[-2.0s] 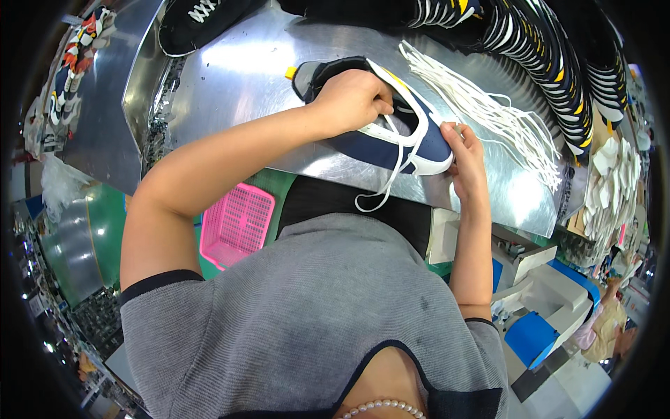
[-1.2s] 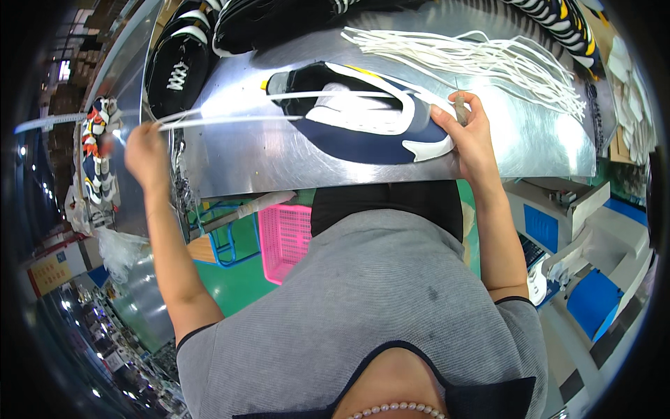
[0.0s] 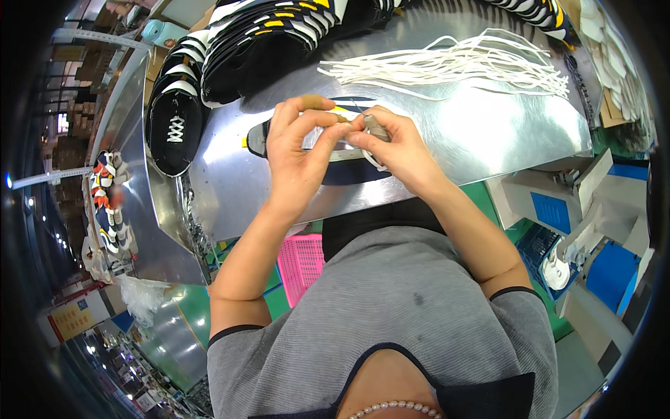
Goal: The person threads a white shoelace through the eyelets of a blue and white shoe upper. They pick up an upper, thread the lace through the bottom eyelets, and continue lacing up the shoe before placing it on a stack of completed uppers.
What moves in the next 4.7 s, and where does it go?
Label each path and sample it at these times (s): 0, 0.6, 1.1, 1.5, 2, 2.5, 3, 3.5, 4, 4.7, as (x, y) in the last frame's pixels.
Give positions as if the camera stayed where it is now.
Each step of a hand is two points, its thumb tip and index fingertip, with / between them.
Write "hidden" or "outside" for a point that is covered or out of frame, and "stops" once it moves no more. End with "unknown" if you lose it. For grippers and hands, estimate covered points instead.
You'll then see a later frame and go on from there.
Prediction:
white shoelace: (366, 153) (364, 145) (367, 156) (369, 162) (372, 158) (361, 162) (368, 160) (361, 159) (352, 151) (354, 154)
small lacing awl: (374, 126) (384, 116) (379, 131) (378, 131) (394, 150) (378, 130) (362, 111) (368, 99) (377, 176) (365, 174)
left hand: (339, 128)/(334, 124) (323, 146)/(312, 133) (355, 134)/(350, 126) (355, 140)/(350, 139) (357, 141)/(347, 128) (350, 152)/(354, 159) (347, 149)/(345, 137) (339, 187)/(333, 183) (351, 175)/(334, 164) (354, 184)/(342, 174)
right hand: (353, 131)/(351, 129) (359, 127)/(357, 121) (362, 142)/(375, 108) (360, 147)/(371, 118) (379, 147)/(384, 138) (368, 149)/(373, 130) (355, 118)/(358, 102) (365, 102)/(371, 89) (374, 181)/(379, 170) (368, 180)/(373, 168)

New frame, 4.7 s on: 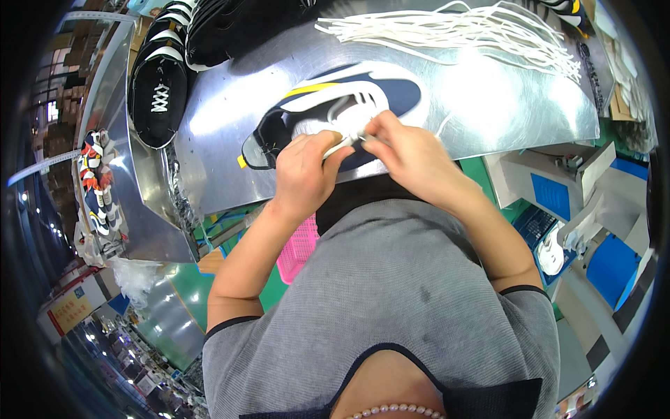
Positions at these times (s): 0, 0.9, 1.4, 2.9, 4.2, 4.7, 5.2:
blue and white shoe upper: (333, 113) (339, 139) (340, 138) (340, 111) (326, 70) (339, 103) (337, 98)
white shoelace: (354, 115) (370, 141) (372, 152) (360, 108) (373, 88) (370, 102) (370, 98)
small lacing awl: (365, 138) (370, 92) (375, 111) (390, 125) (407, 97) (409, 115) (396, 84)
left hand: (353, 150)/(341, 137) (362, 166)/(322, 107) (350, 134)/(325, 111) (315, 109)/(296, 84) (367, 133)/(365, 126) (351, 124)/(349, 108) (361, 126)/(348, 110)
right hand: (369, 145)/(375, 132) (346, 107)/(342, 95) (365, 122)/(372, 103) (385, 135)/(392, 120) (382, 106)/(385, 103) (389, 128)/(391, 120) (375, 89)/(380, 73)

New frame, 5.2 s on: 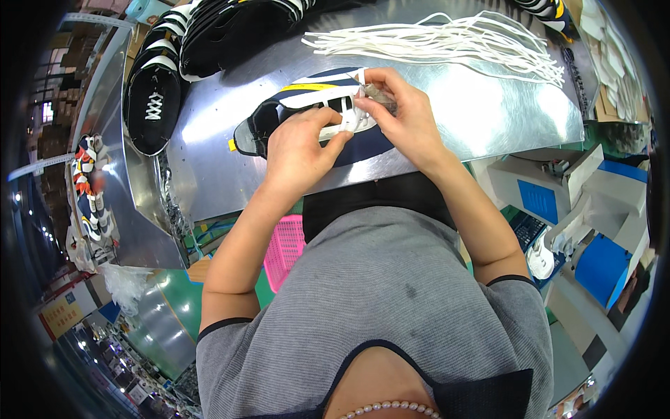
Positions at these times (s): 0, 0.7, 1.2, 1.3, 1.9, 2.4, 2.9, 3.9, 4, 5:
blue and white shoe upper: (322, 110) (333, 110) (327, 115) (326, 118) (334, 116) (329, 131) (332, 130) (330, 124) (332, 124) (341, 122)
white shoelace: (354, 110) (351, 113) (348, 136) (355, 136) (359, 122) (353, 130) (357, 133) (353, 132) (355, 132) (350, 124)
small lacing awl: (379, 96) (376, 142) (440, 132) (429, 120) (398, 106) (375, 98) (369, 95) (376, 111) (378, 115) (371, 197)
left hand: (345, 136)/(334, 121) (351, 142)/(339, 130) (337, 147)/(331, 142) (341, 154)/(338, 149) (345, 153)/(340, 147) (328, 111)/(315, 90) (349, 122)/(323, 95) (330, 122)/(309, 82) (332, 121)/(309, 79) (334, 105)/(329, 83)
right hand: (358, 101)/(364, 86) (375, 143)/(382, 141) (423, 142)/(427, 126) (400, 130)/(398, 103) (411, 17)/(401, 4) (349, 112)/(349, 107) (346, 111)/(348, 100) (364, 116)/(365, 101) (367, 116)/(367, 103) (350, 187)/(340, 176)

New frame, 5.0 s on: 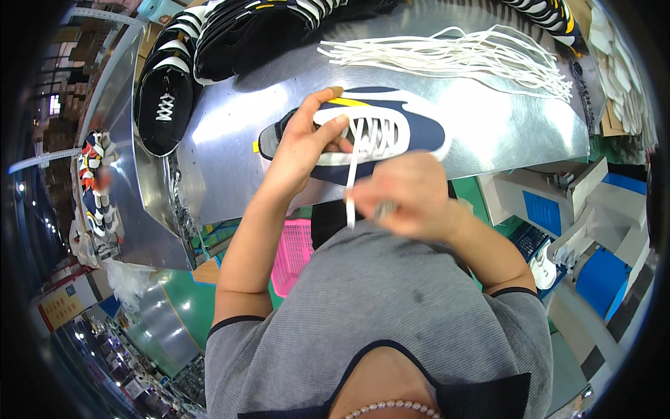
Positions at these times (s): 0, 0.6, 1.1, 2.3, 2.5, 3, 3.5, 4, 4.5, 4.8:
blue and white shoe upper: (354, 134) (353, 133) (349, 125) (345, 132) (347, 136) (327, 157) (147, 161) (173, 112) stops
white shoelace: (364, 138) (370, 139) (361, 127) (366, 124) (367, 132) (352, 151) (146, 163) (173, 109) stops
small lacing awl: (383, 209) (396, 167) (391, 135) (410, 99) (380, 88) (374, 115) (386, 35) (405, 33) (391, 35) hidden
blue and white shoe upper: hidden hidden hidden hidden hidden outside outside outside (311, 99) (369, 112)
white shoelace: hidden hidden hidden hidden hidden hidden hidden hidden (414, 51) (588, 65)
left hand: (348, 117)/(342, 94) (345, 165)/(341, 145) (356, 161)/(346, 145) (352, 162)/(342, 132) (350, 166)/(343, 135) (311, 207)/(286, 183) (172, 111)/(158, 110) (219, 75)/(202, 70) (309, 172)/(306, 171) (409, 218)/(425, 210)
right hand: (362, 199)/(354, 189) (376, 171)/(379, 168) (368, 137)/(371, 130) (406, 112)/(405, 110) (377, 93)/(377, 90) (364, 126)/(362, 116) (381, 40)/(380, 30) (394, 39)/(397, 36) (378, 43)/(374, 35) unknown

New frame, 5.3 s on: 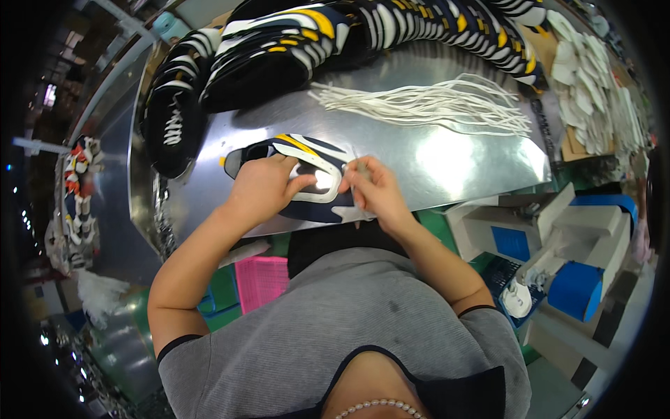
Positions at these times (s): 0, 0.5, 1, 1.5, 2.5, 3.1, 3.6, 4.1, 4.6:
small lacing awl: (362, 170) (359, 154) (358, 150) (359, 161) (348, 160) (368, 145) (383, 135) (393, 134) (410, 238)
blue and white shoe upper: (298, 178) (302, 171) (311, 160) (300, 151) (299, 153) (302, 191) (301, 160) (302, 158) (263, 93)
white shoelace: (351, 189) (326, 192) (339, 151) (339, 154) (340, 168) (366, 205) (346, 189) (360, 199) (342, 152)
left hand: (314, 180)/(300, 152) (316, 153)/(342, 168) (329, 151)/(339, 149) (323, 145)/(328, 142) (311, 148)/(322, 146) (344, 178)/(345, 152) (325, 164)/(323, 160) (314, 177)/(309, 165) (266, 121)/(258, 110)
right hand: (351, 174)/(349, 171) (340, 157)/(351, 149) (338, 152)/(352, 142) (350, 161)/(356, 156) (345, 163)/(348, 163) (346, 164)/(352, 159) (354, 150)/(369, 130) (366, 139)/(370, 132) (397, 247)/(403, 242)

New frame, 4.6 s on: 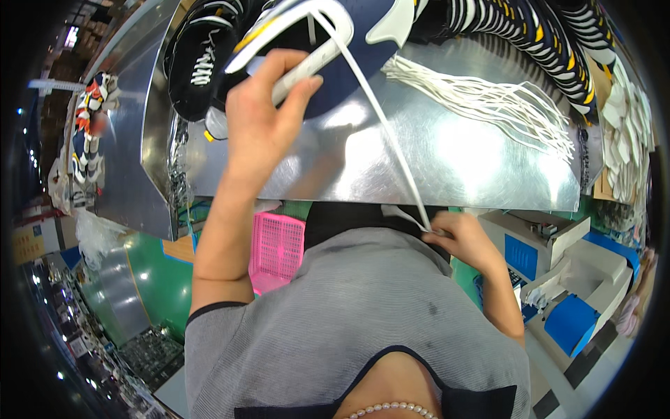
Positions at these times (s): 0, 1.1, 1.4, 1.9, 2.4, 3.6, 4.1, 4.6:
small lacing awl: (441, 231) (543, 153) (420, 110) (403, 96) (391, 156) (453, 153) (476, 133) (436, 108)
blue and white shoe upper: (309, 47) (331, 128) (341, 133) (338, 135) (336, 132) (356, 148) (309, 115) (328, 116)
white shoelace: (385, 126) (464, 75) (389, 110) (387, 104) (386, 106) (417, 173) (363, 154) (359, 182)
left hand: (317, 77)/(308, 63) (337, 147)/(334, 130) (350, 146)/(348, 129) (370, 140)/(356, 139) (368, 134)/(351, 137) (368, 198)/(386, 188) (314, 155)/(334, 134) (345, 152)/(348, 138)
right hand: (426, 239)/(432, 234) (522, 157)/(513, 130) (390, 111)/(386, 101) (395, 100)/(404, 83) (387, 158)/(388, 154) (444, 157)/(434, 148) (456, 135)/(451, 127) (396, 119)/(427, 113)

